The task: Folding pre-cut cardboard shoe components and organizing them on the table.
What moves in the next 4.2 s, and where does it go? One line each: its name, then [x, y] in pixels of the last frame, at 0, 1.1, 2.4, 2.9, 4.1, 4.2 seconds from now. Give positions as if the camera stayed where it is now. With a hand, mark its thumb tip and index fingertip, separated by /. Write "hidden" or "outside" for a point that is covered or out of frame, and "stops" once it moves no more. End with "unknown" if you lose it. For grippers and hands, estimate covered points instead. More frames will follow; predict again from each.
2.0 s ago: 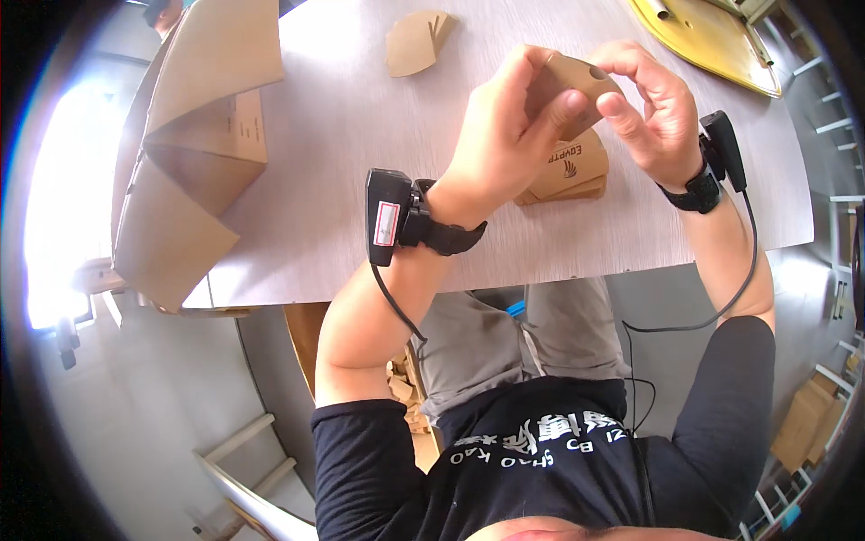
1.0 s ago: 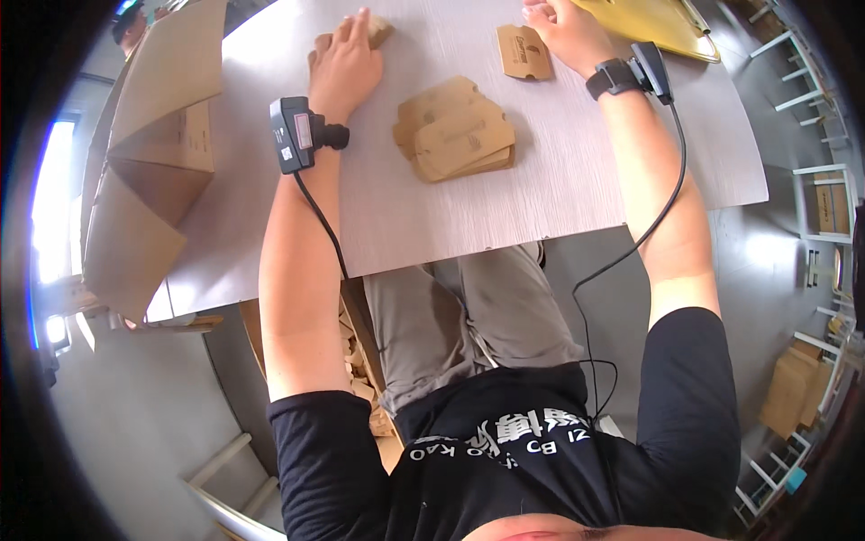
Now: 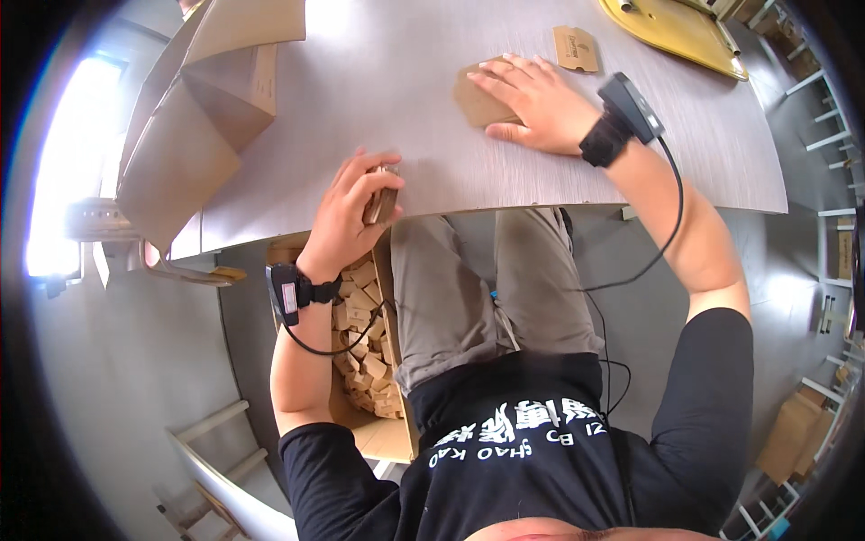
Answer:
large stack of printed cardboard pieces: [487, 95] [450, 57] [474, 104] [487, 83] [510, 80] [509, 78]
left hand: [396, 208]/[402, 185] [308, 32]/outside [457, 59]/[463, 35] [468, 90]/[466, 62] [486, 63]/[488, 26] [484, 64]/[487, 28]
right hand: [492, 127]/[474, 73] [469, 53]/outside [509, 117]/[465, 86] [521, 124]/[494, 79] [550, 123]/[526, 71] [546, 122]/[523, 70]

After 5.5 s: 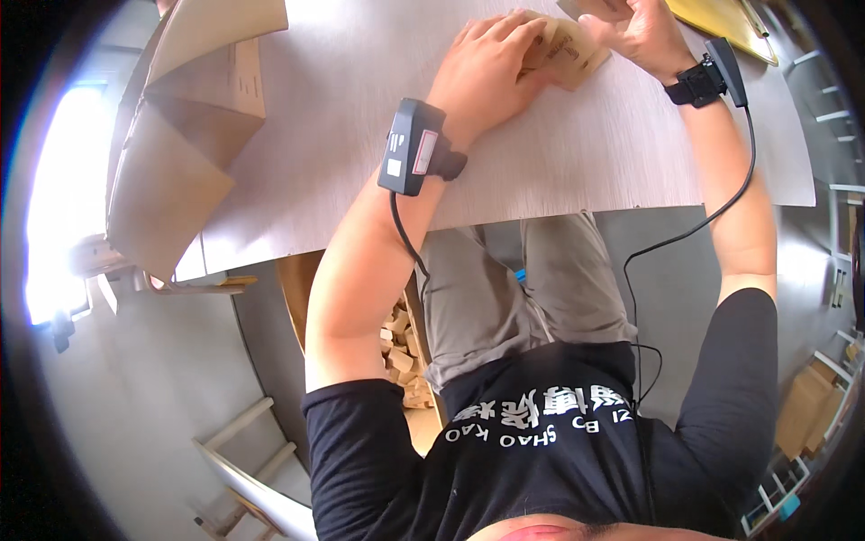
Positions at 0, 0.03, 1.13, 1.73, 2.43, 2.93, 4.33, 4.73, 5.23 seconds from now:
large stack of printed cardboard pieces: [565, 51] [566, 53] [508, 38] [506, 38] [531, 39] [535, 44] [530, 59] [595, 13] [613, 14]
thin pile of printed cardboard pieces: hidden hidden hidden hidden hidden hidden [483, 32] [468, 31] [443, 31]
left hand: [550, 83]/[541, 21] [548, 83]/[541, 23] [553, 65]/[564, 20] outside [544, 61]/outside [534, 49]/outside [474, 37]/[472, 2] [535, 44]/outside [574, 75]/[569, 24]
right hand: [581, 20]/outside [584, 18]/outside outside [500, 59]/[481, 1] [626, 48]/[611, 21] [608, 35]/[590, 7] [536, 80]/[509, 27] [565, 13]/outside [576, 9]/outside

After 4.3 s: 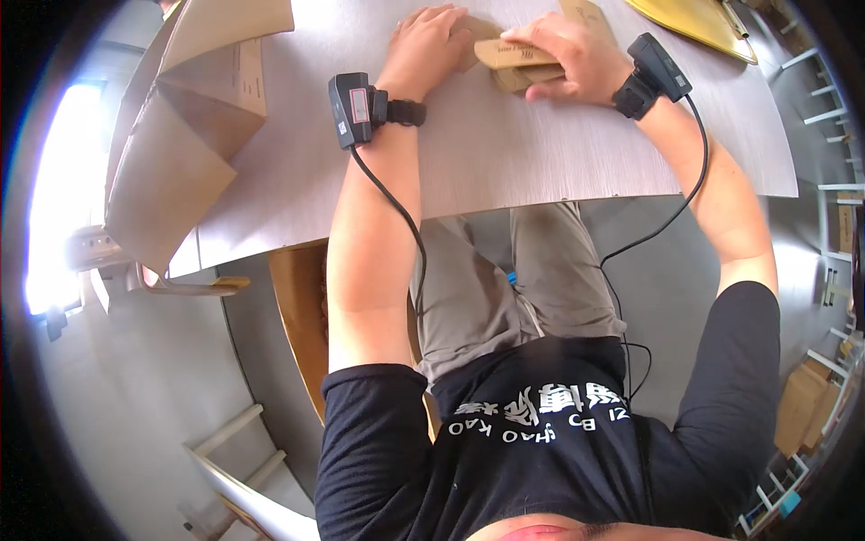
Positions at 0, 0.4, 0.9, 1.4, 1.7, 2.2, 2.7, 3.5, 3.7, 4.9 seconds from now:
large stack of printed cardboard pieces: [519, 61] [581, 18] [598, 18] [589, 12] [581, 16] [594, 14] outside [584, 5] [587, 4] outside
thin pile of printed cardboard pieces: [476, 37] [460, 35] [436, 34] stops
left hand: [467, 42]/[466, 9] [524, 47]/[508, 5] [560, 76]/[556, 29] [532, 79]/[526, 38] [554, 119]/[547, 58] [546, 138]/[542, 69] [582, 167]/[584, 94] [583, 204]/[647, 151] [582, 208]/[640, 140] [509, 79]/[496, 17]
right hand: [525, 81]/[500, 31] [552, 18]/outside [562, 14]/outside [564, 14]/outside [549, 24]/outside [561, 13]/outside [563, 18]/outside [569, 21]/outside [569, 22]/outside [587, 9]/outside

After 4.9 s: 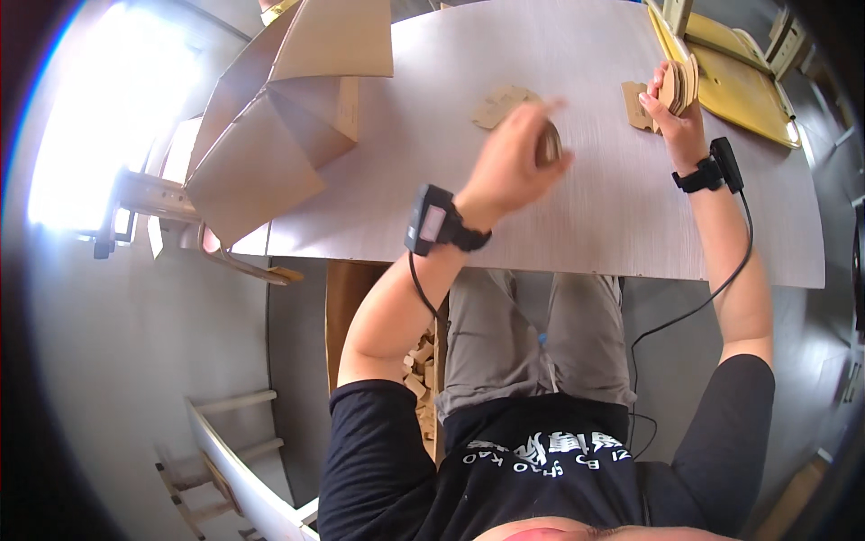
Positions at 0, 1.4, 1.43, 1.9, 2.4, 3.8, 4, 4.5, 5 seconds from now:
large stack of printed cardboard pieces: [679, 85] [648, 96] [649, 96] [647, 96] [641, 101] [622, 115] [607, 121] [542, 118] [557, 135]
thin pile of printed cardboard pieces: [503, 107] [542, 106] [544, 105] [545, 115] hidden [504, 87] stops
left hand: [566, 158]/[562, 100] [550, 134]/[517, 109] [551, 136]/[518, 111] [551, 144]/[520, 116] [510, 86]/[508, 75] [575, 158]/[583, 106] [568, 136]/[564, 86] [537, 101]/[543, 74] [530, 103]/[539, 83]
right hand: [644, 96]/[655, 67] [619, 114]/[624, 80] [620, 114]/[625, 80] [622, 115]/[621, 81] [619, 120]/[617, 81] [594, 146]/[608, 87] [583, 153]/[590, 89] [543, 131]/[537, 87] [570, 170]/[557, 119]

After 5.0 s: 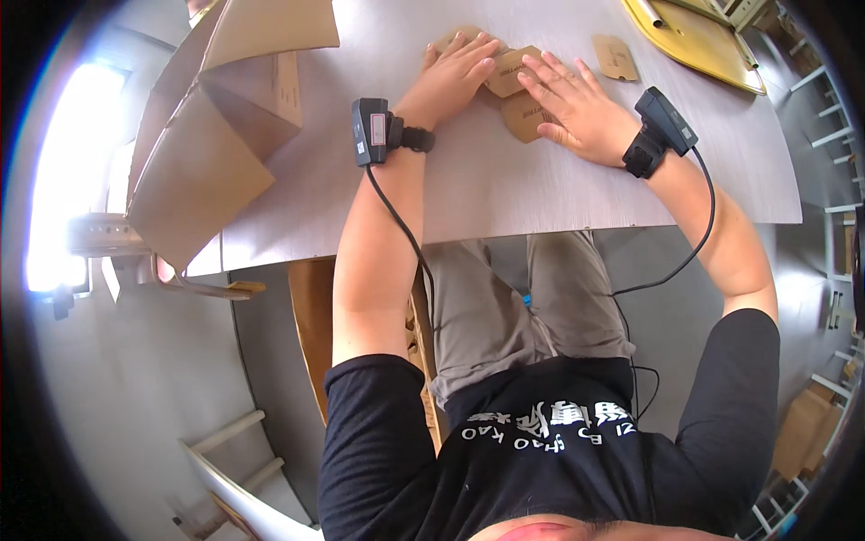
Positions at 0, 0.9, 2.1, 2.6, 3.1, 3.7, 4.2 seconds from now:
large stack of printed cardboard pieces: [522, 92] [572, 126] [542, 108] [541, 118] [613, 129] [656, 97] [655, 140]
left hand: [488, 62]/[494, 42] [553, 141]/[566, 106] [514, 64]/[512, 41] [509, 61]/[521, 33] [588, 106]/[596, 67] [604, 167]/[618, 94] [577, 161]/[596, 101]
right hand: [538, 126]/[520, 75] [574, 163]/[582, 79] [554, 147]/[537, 85] [543, 151]/[524, 77] [594, 167]/[602, 76] [633, 112]/[627, 74] [637, 157]/[630, 127]

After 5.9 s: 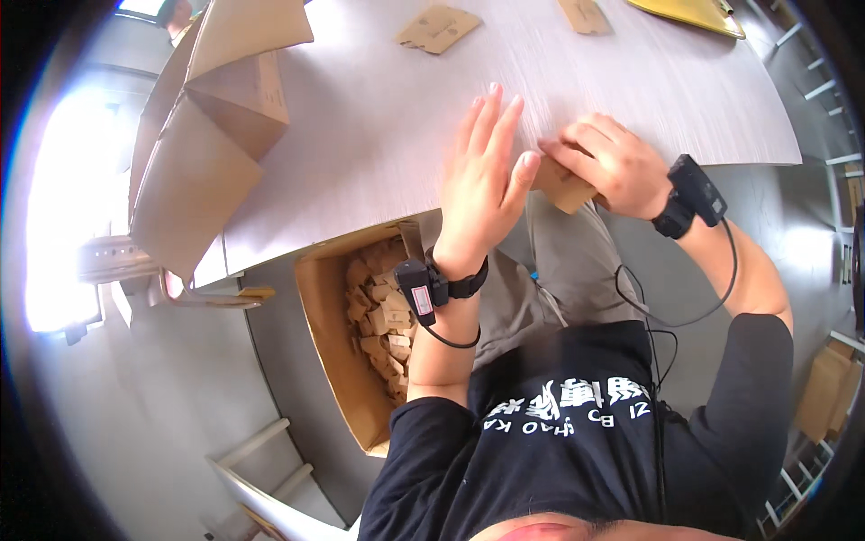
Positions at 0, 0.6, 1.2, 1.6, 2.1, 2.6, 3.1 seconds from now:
single brown cardboard piece: [584, 15] [584, 15] [584, 15] [584, 15] [584, 15] [585, 20] [554, 44]
large stack of printed cardboard pieces: [568, 180] [584, 105] [582, 93] [585, 99] [675, 62] [653, 56] [650, 53]
left hand: [533, 155]/[517, 100] [567, 87]/[564, 66] [555, 72]/[551, 49] [568, 68]/[569, 48] [522, 37]/[502, 5] [599, 51]/[593, 28] [557, 58]/[555, 19]
right hand: [580, 172]/[547, 134] [574, 124]/[570, 94] [585, 111]/[583, 81] [585, 115]/[586, 90] [695, 87]/[689, 67] [666, 88]/[665, 64] [664, 85]/[662, 58]

